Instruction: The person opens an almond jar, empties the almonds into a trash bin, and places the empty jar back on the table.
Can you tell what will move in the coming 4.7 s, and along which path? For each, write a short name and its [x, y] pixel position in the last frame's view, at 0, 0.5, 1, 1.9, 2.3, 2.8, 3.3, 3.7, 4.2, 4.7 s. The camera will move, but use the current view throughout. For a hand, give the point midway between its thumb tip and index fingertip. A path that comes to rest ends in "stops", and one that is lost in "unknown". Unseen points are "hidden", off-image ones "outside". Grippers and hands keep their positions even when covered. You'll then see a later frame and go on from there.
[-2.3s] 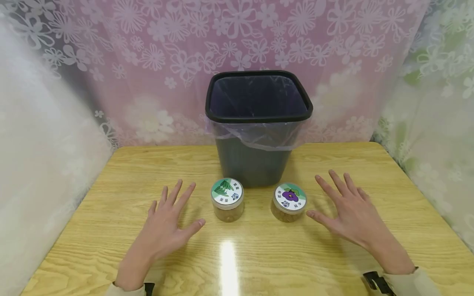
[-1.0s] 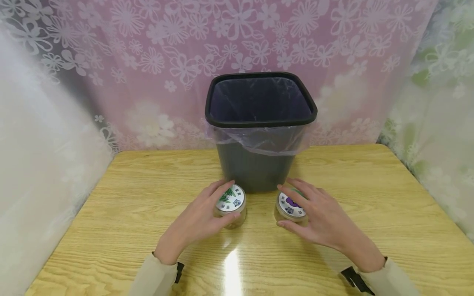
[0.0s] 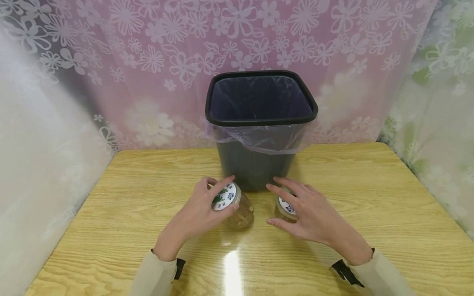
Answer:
clear almond jar with green and white lid: [233, 206] [234, 201] [237, 209] [239, 214] stops
left hand: [241, 191] [235, 184] [235, 193] [235, 207] stops
right hand: [271, 203] [262, 204] [245, 212] stops

